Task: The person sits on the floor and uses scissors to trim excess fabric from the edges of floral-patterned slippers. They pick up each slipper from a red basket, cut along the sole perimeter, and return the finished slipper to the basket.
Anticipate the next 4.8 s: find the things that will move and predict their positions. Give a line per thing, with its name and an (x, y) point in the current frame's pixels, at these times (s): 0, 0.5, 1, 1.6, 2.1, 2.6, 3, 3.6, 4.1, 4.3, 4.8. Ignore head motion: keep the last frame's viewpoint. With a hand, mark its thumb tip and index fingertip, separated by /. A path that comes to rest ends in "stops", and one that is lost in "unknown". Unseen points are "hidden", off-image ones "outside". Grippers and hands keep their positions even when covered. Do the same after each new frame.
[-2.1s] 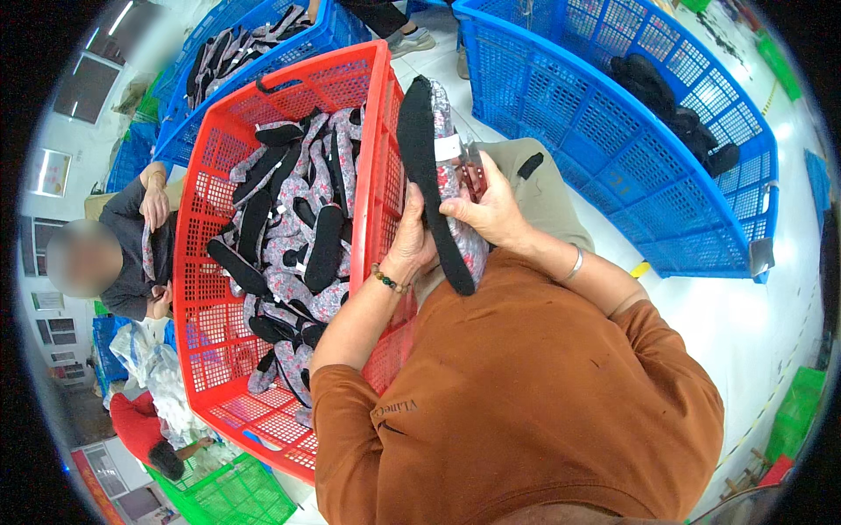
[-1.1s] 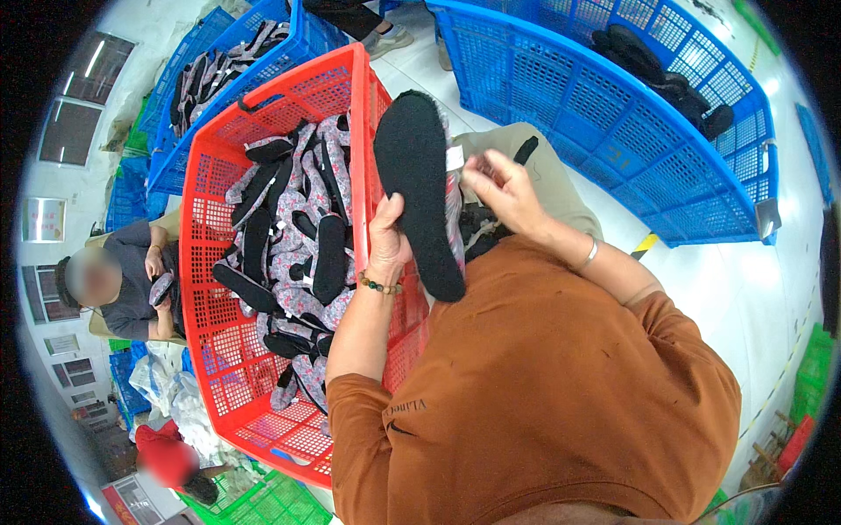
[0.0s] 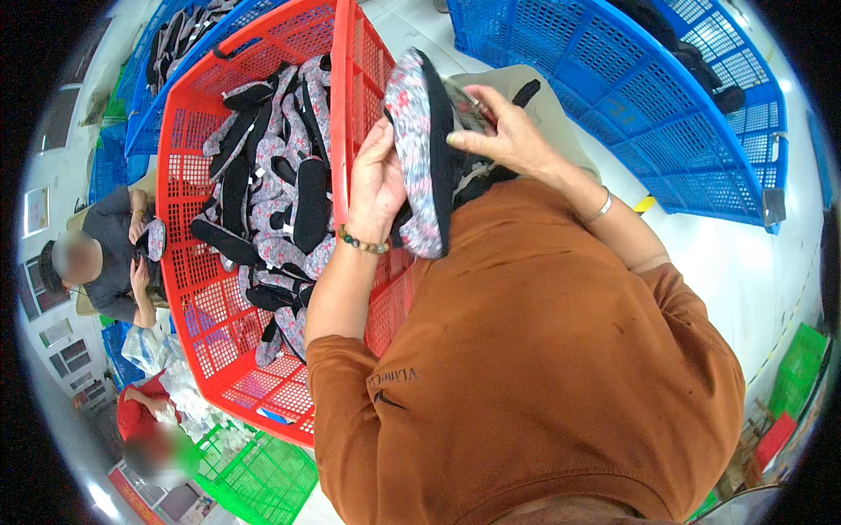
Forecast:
floral slipper with black sole: (420, 151) (439, 128) (442, 150) (449, 160) (443, 151) (396, 116) (396, 115) (411, 119) (413, 120) (410, 121) (436, 167)
small red-handled scissors: (481, 110) (474, 102) (464, 116) (483, 104) (504, 102) (464, 139) (460, 134) (456, 148) (460, 146) (481, 100) (498, 97)
left hand: (391, 127)/(404, 107) (443, 153)/(443, 130) (437, 150)/(438, 127) (457, 162)/(459, 151) (426, 155)/(455, 122) (375, 138)/(387, 131) (379, 138)/(394, 130) (395, 138)/(419, 122) (396, 140)/(416, 126) (390, 142)/(410, 120) (459, 219)/(458, 155)
right hand: (453, 141)/(465, 95) (461, 117)/(462, 117) (454, 127)/(453, 113) (473, 117)/(465, 115) (479, 135)/(484, 109) (473, 155)/(497, 144) (460, 155)/(489, 143) (456, 163)/(477, 147) (461, 154)/(486, 150) (485, 114)/(506, 124) (495, 89)/(486, 118)

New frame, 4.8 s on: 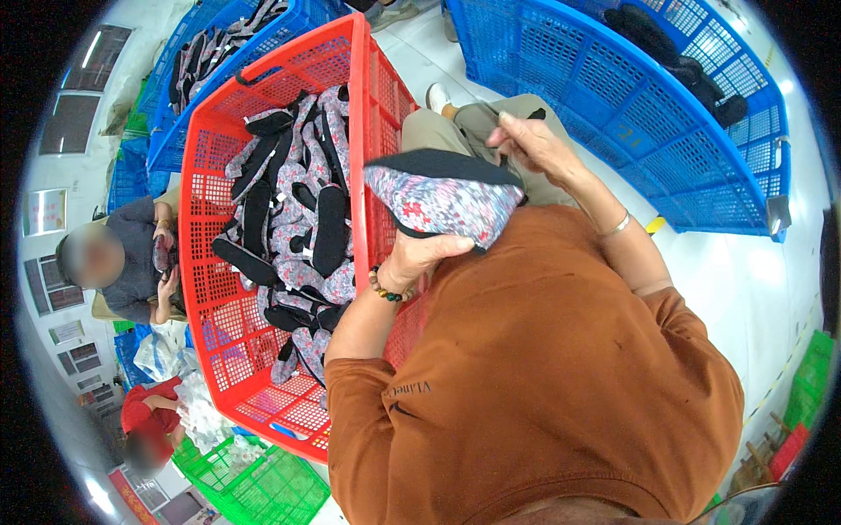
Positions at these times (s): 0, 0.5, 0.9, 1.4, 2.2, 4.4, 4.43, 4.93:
floral slipper with black sole: (444, 197) (444, 157) (419, 166) (421, 168) (402, 163) (385, 154) (385, 154) (380, 163)
small red-handled scissors: (502, 129) (497, 125) (490, 138) (473, 115) (489, 131) (490, 158) (488, 158) (475, 152)
left hand: (465, 244)/(464, 185) (457, 239)/(467, 183) (416, 184)/(412, 147) (424, 187)/(418, 149) (373, 162)/(378, 142) (334, 157)/(351, 135) unknown
right hand: (498, 122)/(492, 149) (474, 172)/(473, 131) (483, 147)/(486, 152) (453, 127)/(458, 121) (467, 153)/(466, 136) (472, 178)/(475, 159) (470, 180)/(472, 158) (459, 184)/(457, 175)

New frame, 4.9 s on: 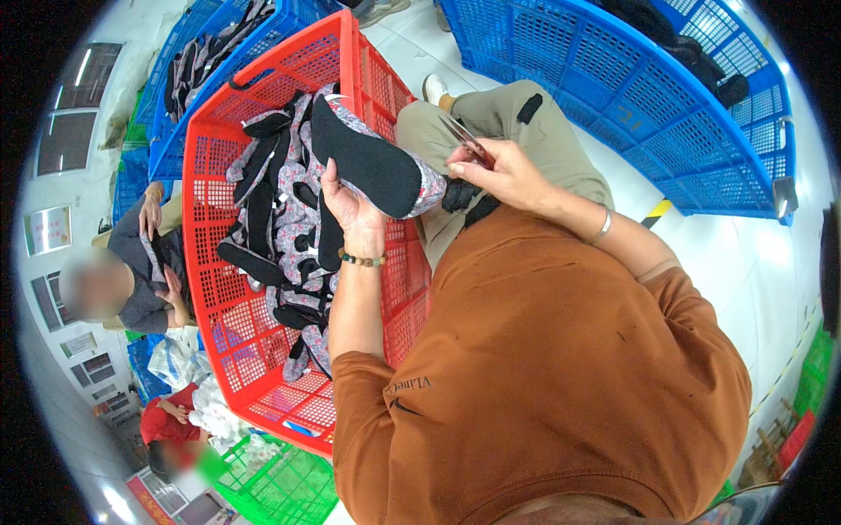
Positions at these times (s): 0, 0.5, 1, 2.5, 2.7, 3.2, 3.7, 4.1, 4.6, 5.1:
floral slipper with black sole: (374, 160) (408, 199) (470, 208) (466, 207) (465, 208) (465, 193) (402, 170) (398, 173) (437, 145) (459, 175)
small red-handled scissors: (469, 143) (502, 106) (486, 138) (481, 165) (477, 165) (487, 131) (447, 148) (441, 162) (478, 106) (476, 121)
left hand: (327, 163)/(342, 141) (333, 195)/(373, 182) (460, 206)/(462, 188) (469, 196)/(469, 179) (470, 195)/(470, 178) (459, 183)/(461, 170) (356, 148)/(362, 129) (352, 150)/(353, 134) (456, 204)/(438, 166) (457, 212)/(453, 200)
right hand: (454, 177)/(452, 168) (490, 135)/(486, 133) (483, 161)/(480, 150) (487, 183)/(508, 157) (486, 176)/(507, 155) (488, 145)/(512, 131) (438, 189)/(428, 148) (428, 188)/(427, 178) (466, 131)/(469, 134) (479, 125)/(475, 142)

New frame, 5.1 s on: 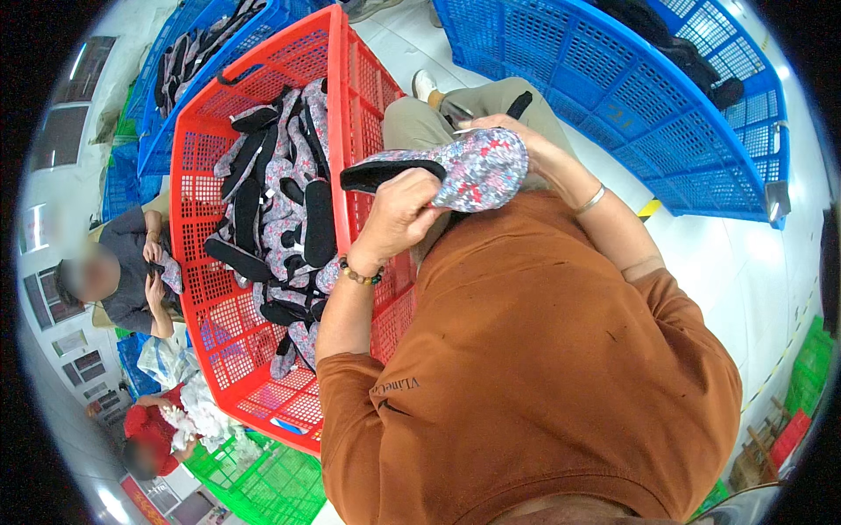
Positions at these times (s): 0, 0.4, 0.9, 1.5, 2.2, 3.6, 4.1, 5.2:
floral slipper with black sole: (444, 172) (454, 186) (410, 155) (412, 238) (413, 242) (417, 226) (419, 223) (371, 318)
small red-handled scissors: (463, 118) (373, 121) (407, 63) (448, 129) (445, 129) (466, 173) (476, 157) (476, 157)
left hand: (441, 210)/(437, 198) (456, 221)/(455, 219) (394, 184)/(398, 175) (414, 185)/(419, 179) (409, 183)/(423, 165) (408, 178)/(406, 161) (414, 176)/(414, 158) (359, 285)/(359, 288)
right hand: (465, 123)/(461, 139) (394, 154)/(365, 122) (422, 84)/(418, 72) (456, 166)/(445, 161) (458, 166)/(444, 157) (471, 191)/(485, 168) (479, 173)/(494, 157) (474, 170)/(482, 161)

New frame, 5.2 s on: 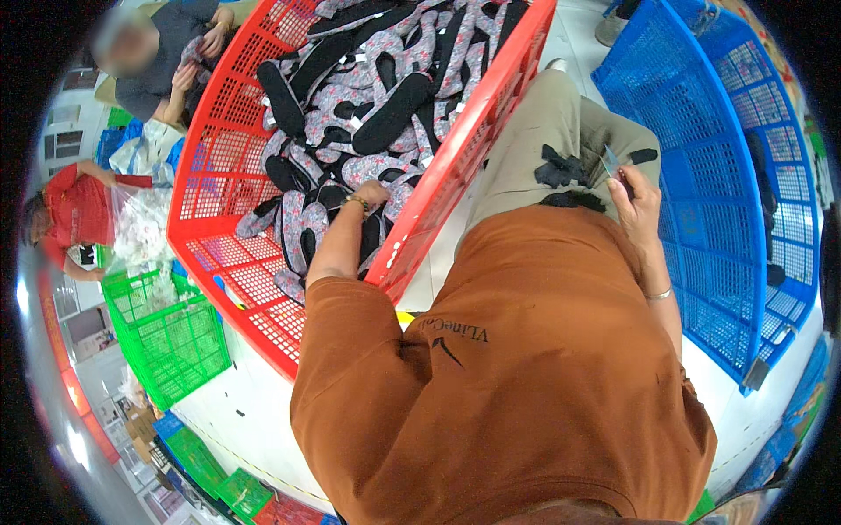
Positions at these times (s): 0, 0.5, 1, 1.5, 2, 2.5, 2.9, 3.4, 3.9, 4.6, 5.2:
floral slipper with black sole: hidden (404, 198) (349, 86) (573, 145) (582, 220) (587, 172) (577, 199) (575, 224) (572, 222) (568, 224) (566, 226)
small red-handled scissors: (616, 171) (606, 169) (616, 175) (658, 161) (610, 183) (607, 167) (615, 176) (625, 189) (652, 148) (614, 208) (608, 208)
left hand: (379, 193)/(375, 196) (397, 211)/(407, 189) (265, 86)/(270, 54) (505, 61)/(514, 61) (558, 177)/(564, 168) (573, 188)/(593, 165) (571, 189)/(567, 183) (578, 215)/(590, 206) (574, 206)/(581, 198) (570, 198)/(575, 194) (574, 204)/(582, 204)
right hand: (608, 179)/(616, 177) (601, 175)/(611, 173) (600, 180)/(608, 174) (627, 201)/(628, 144) (593, 219)/(606, 200) (587, 180)/(606, 161) (577, 186)/(582, 173) (626, 210)/(623, 203) (642, 165)/(629, 166) (615, 227)/(625, 213) (607, 224)/(626, 209)

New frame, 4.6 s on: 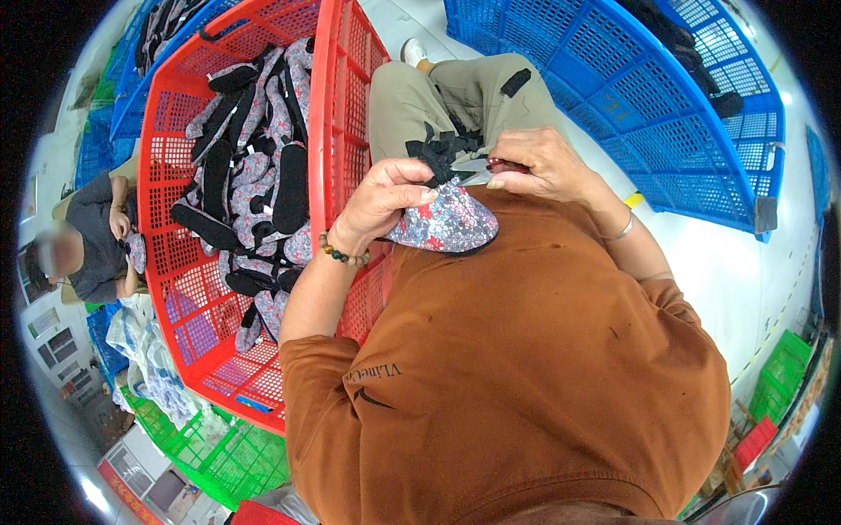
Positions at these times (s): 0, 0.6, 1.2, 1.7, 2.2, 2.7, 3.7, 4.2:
floral slipper with black sole: (442, 218) (440, 221) (440, 218) (441, 222) (436, 222) (439, 223) (440, 194) (431, 187)
small red-handled scissors: (484, 168) (473, 174) (473, 164) (478, 184) (473, 159) (467, 186) (482, 149) (456, 182)
left hand: (427, 194)/(431, 185) (434, 196)/(443, 190) (437, 195)/(450, 188) (430, 199)/(440, 187) (427, 197)/(438, 184) (427, 200)/(438, 185) (425, 212)/(422, 194) (411, 221)/(408, 210)
right hand: (493, 187)/(501, 165) (482, 191)/(494, 162) (483, 178)/(509, 161) (496, 198)/(520, 173) (489, 180)/(523, 165) (489, 206)/(510, 182) (477, 174)/(500, 164) (464, 207)/(480, 164)

